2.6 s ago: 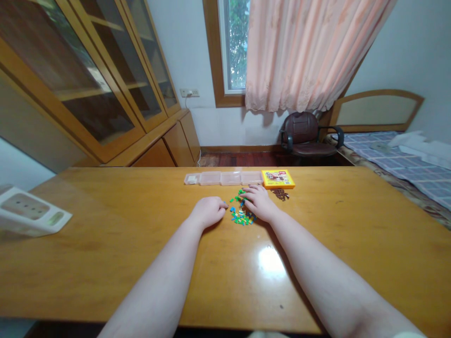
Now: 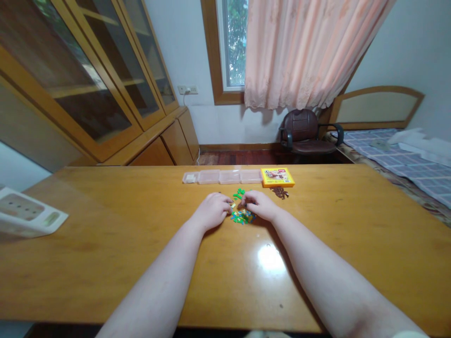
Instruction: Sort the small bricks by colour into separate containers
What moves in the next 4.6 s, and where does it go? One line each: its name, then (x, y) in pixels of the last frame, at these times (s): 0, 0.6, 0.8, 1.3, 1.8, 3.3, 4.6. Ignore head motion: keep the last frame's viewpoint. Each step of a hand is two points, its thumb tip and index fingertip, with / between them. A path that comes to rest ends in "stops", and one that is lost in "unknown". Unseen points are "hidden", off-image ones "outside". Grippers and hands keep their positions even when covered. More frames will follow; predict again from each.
left hand: (228, 210)/(233, 214) (227, 208)/(238, 205) (225, 208)/(234, 208) (226, 209)/(235, 208) (231, 214)/(240, 216) (229, 216)/(234, 223) (227, 209)/(235, 202)

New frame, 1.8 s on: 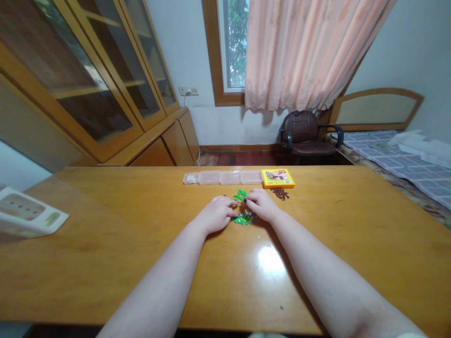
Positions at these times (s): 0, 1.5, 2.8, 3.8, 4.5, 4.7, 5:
left hand: (231, 215)/(240, 217) (229, 217)/(235, 224) (227, 210)/(235, 203) (232, 206)/(234, 207) (235, 208)/(236, 197) (236, 210)/(239, 198) (229, 199)/(233, 192)
right hand: (246, 201)/(248, 209) (245, 200)/(249, 209) (243, 203)/(243, 210) (253, 190)/(253, 200) (249, 191)/(249, 198) (243, 200)/(240, 194) (236, 211)/(233, 195)

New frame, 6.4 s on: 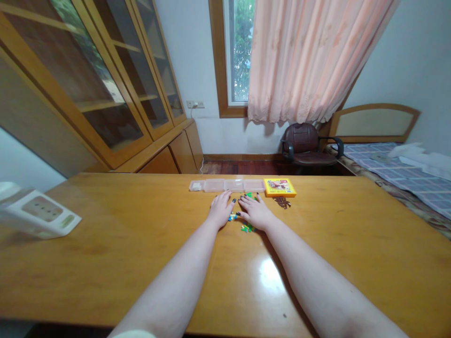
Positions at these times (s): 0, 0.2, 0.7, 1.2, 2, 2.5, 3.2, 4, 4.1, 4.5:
right hand: (239, 213)/(238, 201) (241, 214)/(238, 204) (249, 199)/(248, 206) (251, 194)/(245, 201) (260, 191)/(258, 201) (242, 207)/(241, 199) (239, 207)/(240, 199) (234, 197)/(235, 187) (233, 197)/(235, 186) (274, 191)/(268, 193)

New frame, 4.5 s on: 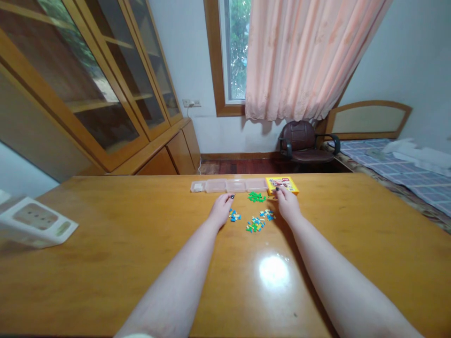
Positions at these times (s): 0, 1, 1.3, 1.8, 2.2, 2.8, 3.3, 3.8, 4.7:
left hand: (232, 198)/(235, 196) (239, 214)/(246, 215) (249, 223)/(257, 226) (240, 215)/(248, 216) (239, 215)/(247, 215) (241, 218)/(249, 222) (241, 220)/(249, 227) (241, 219)/(246, 225) (241, 219)/(249, 222)
right hand: (277, 189)/(270, 192) (264, 199)/(264, 209) (258, 203)/(258, 213) (257, 204)/(257, 214) (256, 204)/(257, 215) (256, 203)/(253, 211) (254, 206)/(254, 217) (258, 198)/(254, 202) (252, 211)/(255, 222)

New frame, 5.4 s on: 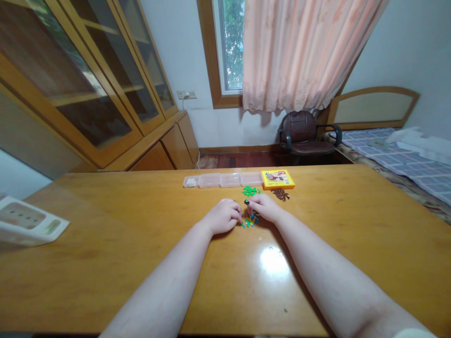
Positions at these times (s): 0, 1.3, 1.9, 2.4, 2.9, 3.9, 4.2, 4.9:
left hand: (237, 218)/(244, 225) (236, 220)/(238, 227) (234, 218)/(242, 223) (235, 220)/(244, 222) (229, 206)/(236, 203) (229, 208)/(238, 203) (230, 209)/(238, 201) (229, 206)/(235, 198)
right hand: (246, 203)/(250, 216) (244, 206)/(245, 215) (242, 215)/(248, 226) (243, 212)/(249, 222) (243, 207)/(243, 214) (239, 215)/(237, 216) (243, 203)/(240, 204) (239, 210)/(237, 196)

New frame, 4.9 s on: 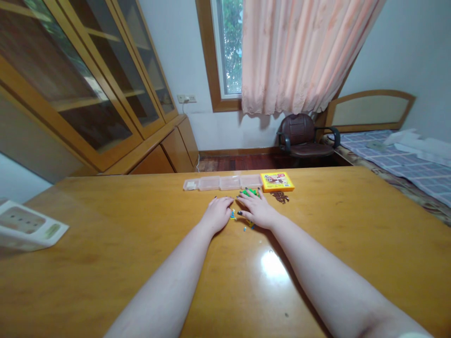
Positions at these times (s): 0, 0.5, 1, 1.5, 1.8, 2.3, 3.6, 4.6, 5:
pile of mixed blue, yellow and white bricks: (249, 223) (249, 223) (249, 223) (249, 223) (249, 223) (244, 223) hidden (228, 209) (227, 209)
left hand: (228, 209)/(235, 201) (229, 208)/(235, 201) (228, 205)/(234, 195) (231, 208)/(232, 197) (237, 211)/(236, 198) (248, 226)/(249, 204) (242, 208)/(241, 197) (224, 207)/(231, 196) (219, 203)/(228, 200)
right hand: (239, 213)/(237, 199) (251, 195)/(250, 183) (242, 203)/(242, 191) (265, 185)/(259, 192) (275, 187)/(274, 199) unknown

